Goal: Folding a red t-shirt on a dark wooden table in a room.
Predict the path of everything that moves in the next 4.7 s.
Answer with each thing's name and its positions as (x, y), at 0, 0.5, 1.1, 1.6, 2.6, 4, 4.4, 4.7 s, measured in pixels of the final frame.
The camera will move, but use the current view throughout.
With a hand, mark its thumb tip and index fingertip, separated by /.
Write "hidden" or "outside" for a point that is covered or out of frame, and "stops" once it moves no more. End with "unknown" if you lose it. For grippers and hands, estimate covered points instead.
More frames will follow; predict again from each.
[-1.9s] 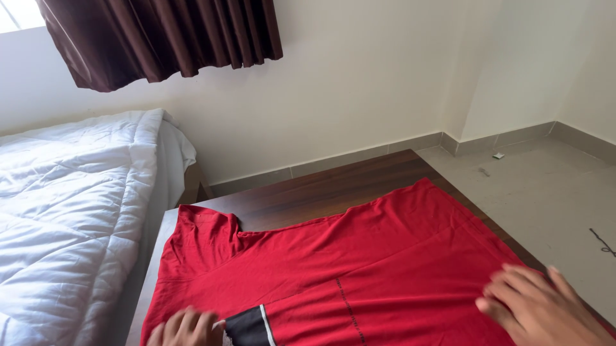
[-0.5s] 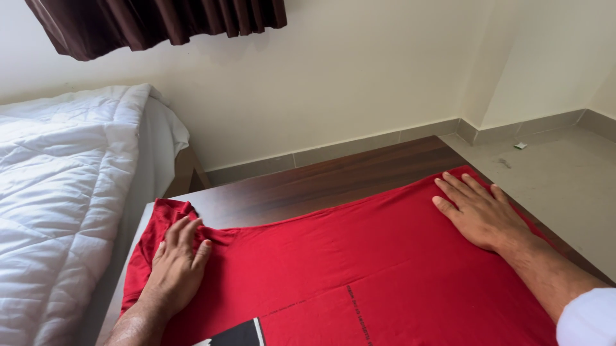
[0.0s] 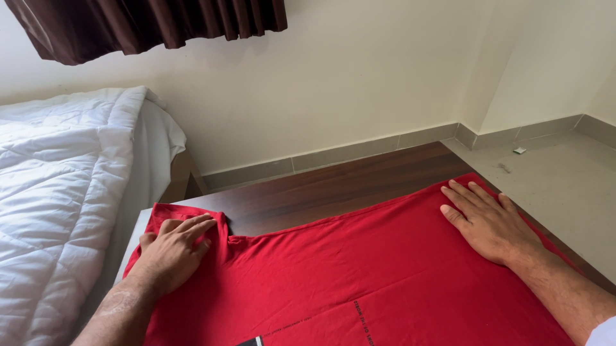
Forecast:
red t-shirt: (356, 298) (356, 298) (352, 288) (353, 267) (356, 264) (354, 271) (355, 256) (357, 248)
left hand: (208, 242)/(215, 222) (213, 200)/(212, 201) (202, 230)/(189, 209) (209, 210)/(194, 191) (217, 280)/(210, 243) (164, 258)/(156, 250) (168, 267)/(164, 253) (177, 272)/(153, 254)
right hand: (450, 212)/(451, 190) (450, 213)/(449, 190) (442, 203)/(444, 179) (440, 185)/(444, 164) (416, 220)/(415, 188) (291, 213)/(286, 199) (186, 249)/(155, 242) (204, 229)/(195, 229)

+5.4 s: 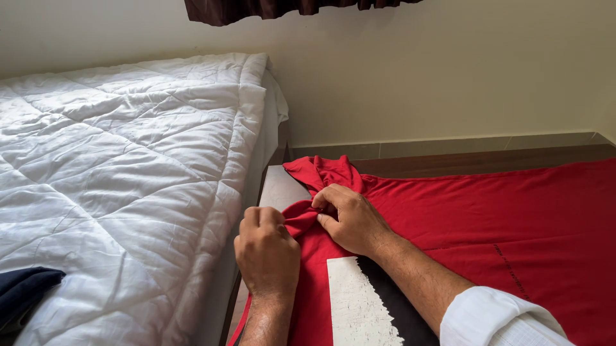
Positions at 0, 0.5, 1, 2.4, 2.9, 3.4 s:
red t-shirt: (481, 252) (485, 253) (481, 251) (474, 255) (433, 274) (473, 306)
left hand: (282, 225)/(279, 222) (296, 226)/(293, 223) (287, 210)/(285, 209) unknown
right hand: (321, 215)/(318, 206) (315, 209)/(321, 208) (308, 215)/(316, 198) (318, 205)/(322, 200) (376, 144)/(378, 142) outside

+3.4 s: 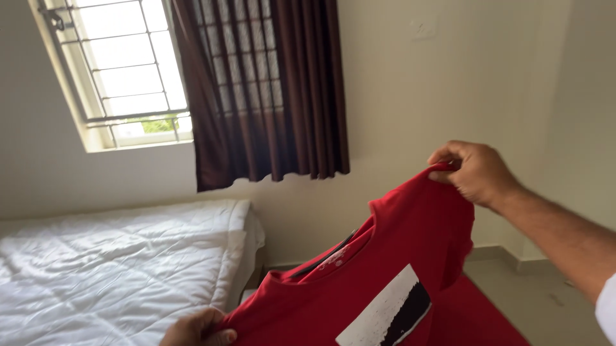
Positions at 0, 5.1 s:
red t-shirt: (385, 293) (389, 317)
right hand: (432, 176)/(433, 165) (473, 337)/(478, 307)

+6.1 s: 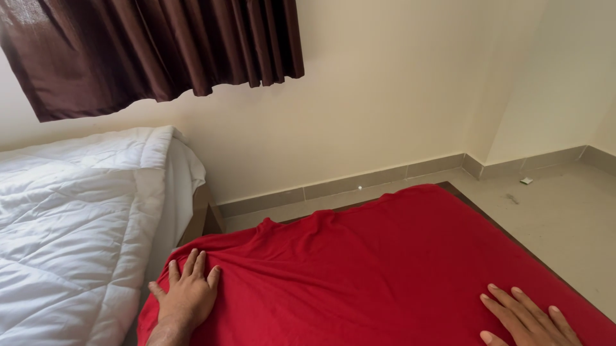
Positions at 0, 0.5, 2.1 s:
left hand: (217, 270)/(201, 250) (230, 267)/(232, 238) outside
right hand: (476, 320)/(482, 286) (394, 204)/(396, 187) outside

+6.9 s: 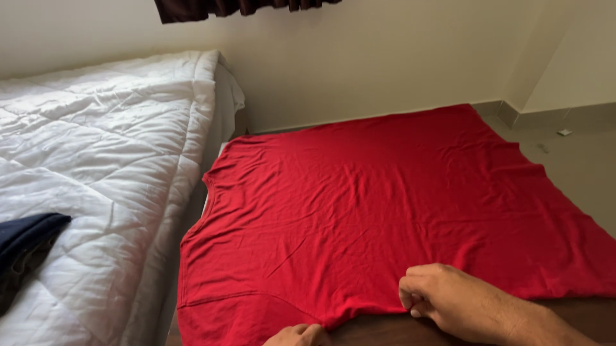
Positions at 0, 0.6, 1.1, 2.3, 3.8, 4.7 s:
red t-shirt: (371, 211) (366, 206) (366, 206) (372, 220) (367, 230) (351, 204)
left hand: (324, 341)/(321, 338) (301, 284)/(270, 242) (292, 303)/(256, 251) (173, 325)/(166, 329) (124, 269)/(126, 268) (148, 253)/(152, 256)
right hand: (414, 309)/(410, 309) (440, 253)/(443, 216) (462, 272)/(467, 227) unknown

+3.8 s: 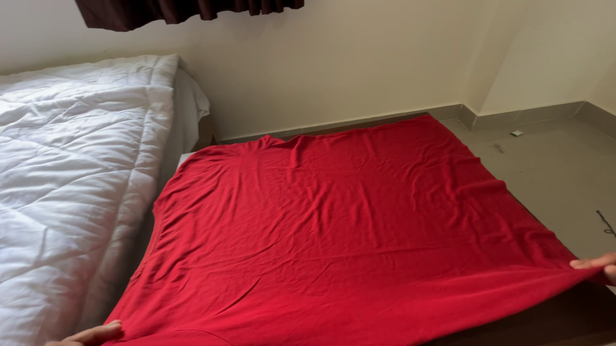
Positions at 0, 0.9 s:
red t-shirt: (346, 235) (330, 209)
left hand: (83, 289)/(86, 288) (114, 268)/(119, 271)
right hand: (602, 260)/(584, 258) (493, 199)/(501, 202)

